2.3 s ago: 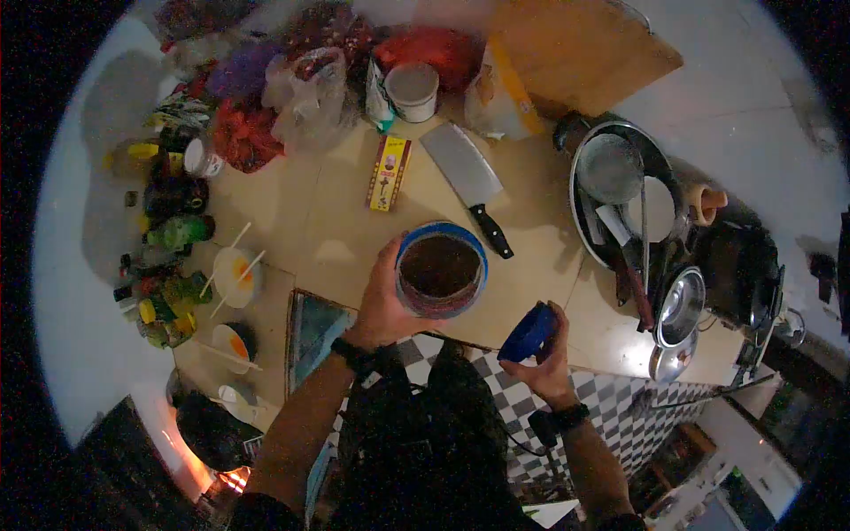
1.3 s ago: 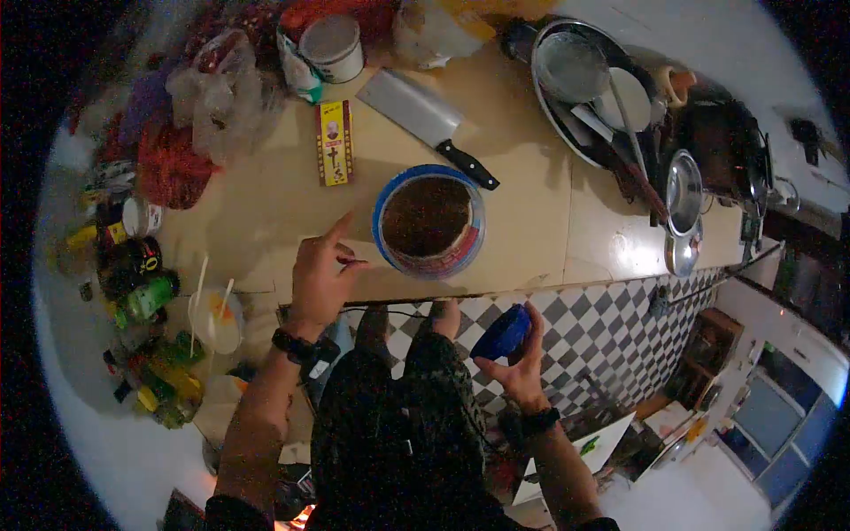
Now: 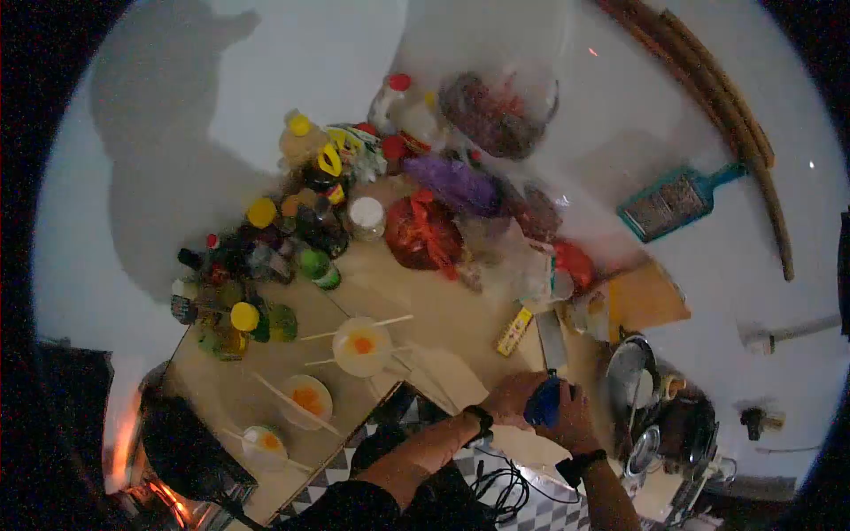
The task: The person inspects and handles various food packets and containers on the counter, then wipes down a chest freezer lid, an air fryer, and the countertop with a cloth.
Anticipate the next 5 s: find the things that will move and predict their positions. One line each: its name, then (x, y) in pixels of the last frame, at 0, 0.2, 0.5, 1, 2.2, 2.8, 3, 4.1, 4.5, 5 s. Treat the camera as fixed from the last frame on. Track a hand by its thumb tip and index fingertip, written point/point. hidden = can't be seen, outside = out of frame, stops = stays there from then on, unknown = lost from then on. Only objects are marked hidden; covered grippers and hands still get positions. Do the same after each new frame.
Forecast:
plastic jar of brown paste: (531, 404) (536, 400) (532, 406) (535, 406) (526, 405) (530, 404) (528, 405) (530, 407) (516, 407) (471, 259)
blue jar lid: (543, 401) (547, 397) (541, 405) (547, 401) (538, 403) (543, 403) (541, 405) (541, 406) (533, 405) (504, 250)
left hand: (530, 426)/(545, 374) (536, 420)/(550, 380) (529, 431)/(548, 375) (528, 432)/(549, 375) (519, 422)/(542, 377) (533, 428)/(545, 384) (526, 430)/(543, 382) (534, 439)/(542, 386) (484, 416)/(493, 383) (313, 383)/(331, 383)
right hand: (530, 425)/(560, 377) (525, 414)/(572, 379) (528, 424)/(551, 372) (524, 416)/(567, 378) (540, 434)/(544, 381) (547, 435)/(558, 387) (548, 444)/(534, 405) (523, 426)/(544, 397) (522, 437)/(545, 389) (491, 282)/(525, 207)

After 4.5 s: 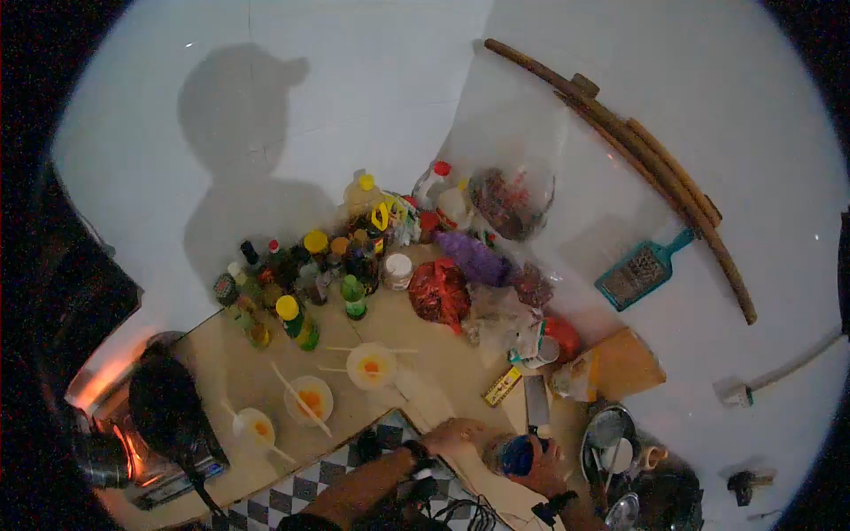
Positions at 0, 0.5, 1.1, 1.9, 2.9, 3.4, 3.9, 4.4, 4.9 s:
plastic jar of brown paste: (505, 455) (479, 326) (437, 238) (429, 259) (434, 299) (421, 277) stops
blue jar lid: (521, 454) (504, 321) (448, 236) (444, 243) (426, 279) (426, 268) (426, 256) stops
yellow and white seasoning packet: hidden hidden hidden hidden hidden hidden hidden (402, 213) (367, 338)
left hand: (478, 453)/(487, 427) (344, 402)/(357, 406) (327, 420)/(328, 419) (291, 475)/(286, 470) (274, 488)/(275, 486) (272, 494)/(271, 491) (288, 509)/(285, 507) (275, 513)/(269, 509) (274, 468)/(268, 453)
right hand: (509, 476)/(531, 435) (492, 340)/(520, 288) (447, 247)/(468, 214) (408, 231)/(411, 224) (422, 295)/(428, 260) (408, 269)/(419, 240) (400, 231)/(406, 213) (417, 204)/(420, 191) (392, 275)/(388, 256)

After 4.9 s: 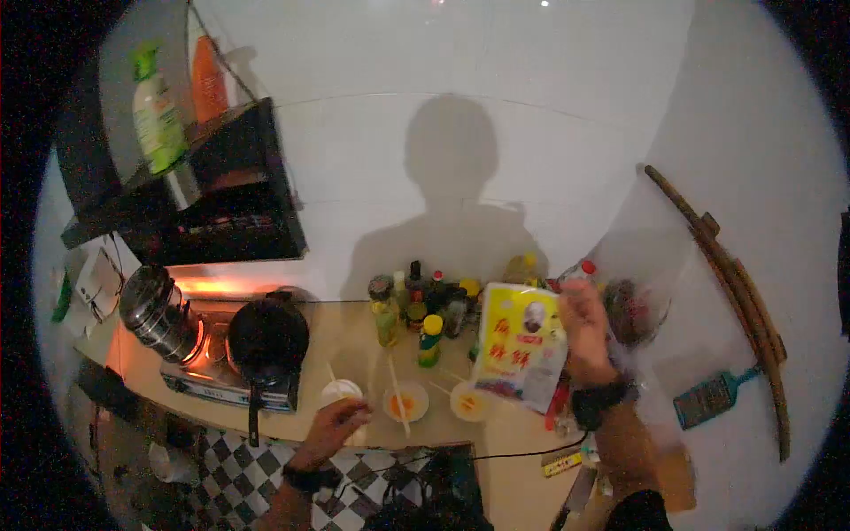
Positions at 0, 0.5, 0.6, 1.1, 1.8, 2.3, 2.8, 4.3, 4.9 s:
yellow and white seasoning packet: (522, 345) (330, 408) (332, 421) (438, 415) (494, 350) (474, 381) (592, 268) hidden hidden
left hand: (364, 419)/(365, 406) (341, 456)/(361, 449) (341, 463)/(363, 458) (313, 481)/(323, 474) (411, 413)/(413, 405) (450, 398)/(450, 394) (390, 423)/(390, 411) (395, 436)/(395, 425) (315, 493)/(318, 479)
right hand: (563, 302)/(565, 287) (367, 465)/(372, 443) (339, 472)/(346, 450) (481, 431)/(495, 431) (496, 401)/(495, 388) (501, 384)/(495, 370) (596, 270)/(599, 268) (589, 351)/(583, 348) (486, 503)/(486, 497)

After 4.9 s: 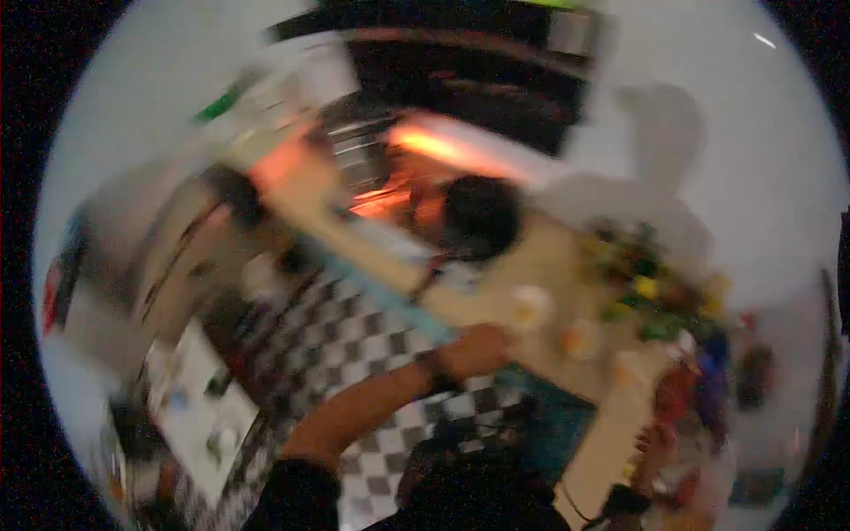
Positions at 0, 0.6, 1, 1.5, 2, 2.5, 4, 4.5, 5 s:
dark grey cloth: (218, 385) (218, 385) (218, 385) (218, 385) (218, 385) (218, 385) (146, 316) (165, 224) (181, 222)
left hand: (502, 357)/(510, 345) (550, 370)/(548, 364) (380, 370)/(375, 370) outside (335, 494)/(340, 497) (286, 457)/(288, 459) (149, 322)/(151, 324) (142, 252)/(140, 247) (146, 274)/(146, 272)
right hand: (635, 421)/(634, 418) (579, 390)/(581, 383) (573, 352)/(570, 355) (460, 348)/(459, 342) (336, 316)/(331, 313) (307, 279)/(306, 277) (147, 258)/(149, 258) (166, 216)/(171, 207) (182, 221)/(182, 214)

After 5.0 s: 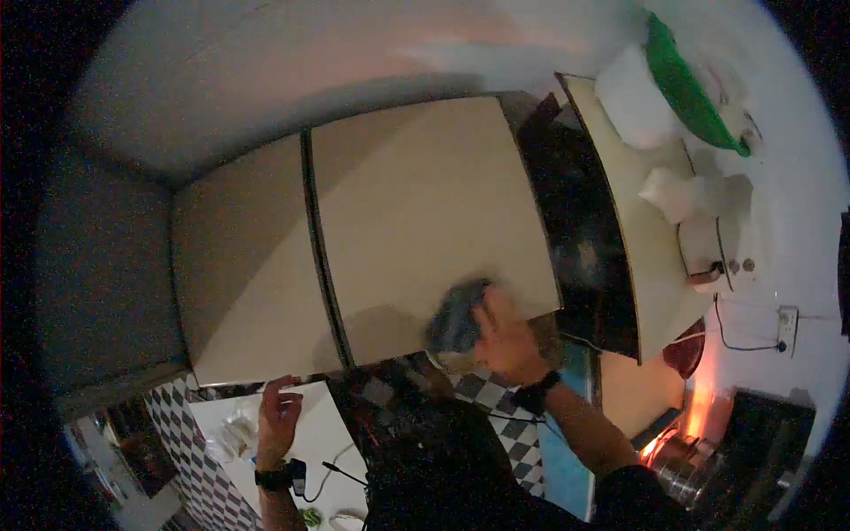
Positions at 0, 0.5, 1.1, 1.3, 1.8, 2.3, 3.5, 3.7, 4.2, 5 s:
dark grey cloth: (462, 319) (400, 277) (373, 219) (474, 222) (392, 133) (341, 316) (547, 264) (549, 270) (578, 245) (557, 304)
left hand: (297, 402)/(291, 381) (303, 377)/(291, 360) (307, 362)/(302, 355) (308, 332)/(304, 322) (318, 336)/(310, 332) (297, 339)/(288, 337) (334, 316)/(319, 283) (466, 265)/(457, 202) (494, 259)/(497, 190) (529, 300)/(526, 239)
right hand: (475, 341)/(477, 303) (414, 308)/(405, 269) (385, 262)/(374, 227) (482, 250)/(485, 214) (374, 136)/(376, 104) (373, 344)/(355, 321) (543, 279)/(551, 264) (554, 261)/(560, 258) (557, 213)/(541, 208) (545, 297)/(535, 285)

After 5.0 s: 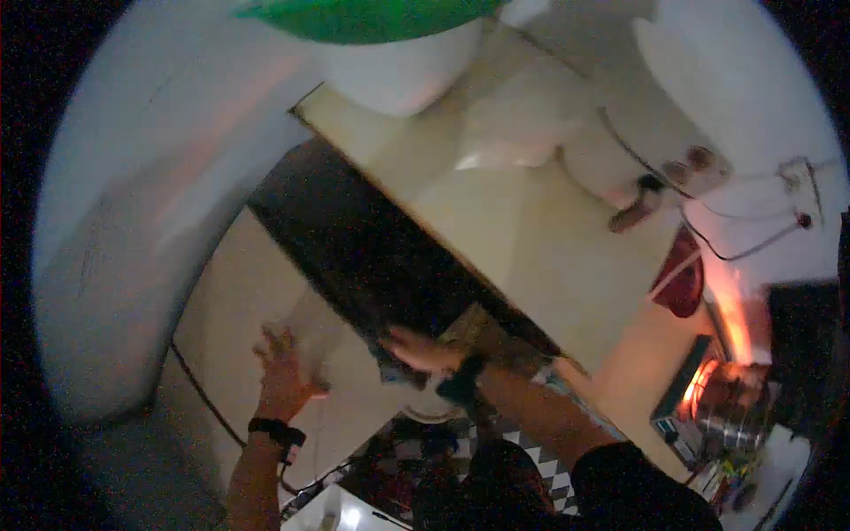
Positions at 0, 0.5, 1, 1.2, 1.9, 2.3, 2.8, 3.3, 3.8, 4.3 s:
dark grey cloth: (398, 358) (582, 391) (558, 275) (531, 222) (543, 124) (480, 207) (440, 192) (579, 257) (641, 321) (661, 259)
small white plastic bag of powder: (521, 119) (521, 119) (521, 119) (521, 119) (596, 121) stops
left hand: (328, 397)/(284, 331) (304, 367)/(264, 319) (375, 385)/(336, 353) (398, 392)/(379, 361) (400, 382)/(366, 346) (391, 409)/(346, 366) (397, 406)/(355, 372) (399, 403)/(354, 372) (383, 421)/(346, 381) (395, 417)/(356, 381)
right hand: (389, 352)/(379, 339) (612, 400)/(597, 370) (529, 307)/(541, 280) (508, 245)/(517, 221) (538, 138)/(543, 118) (459, 236)/(466, 201) (433, 234)/(436, 197) (555, 283)/(564, 253) (621, 364)/(631, 337) (651, 271)/(658, 257)

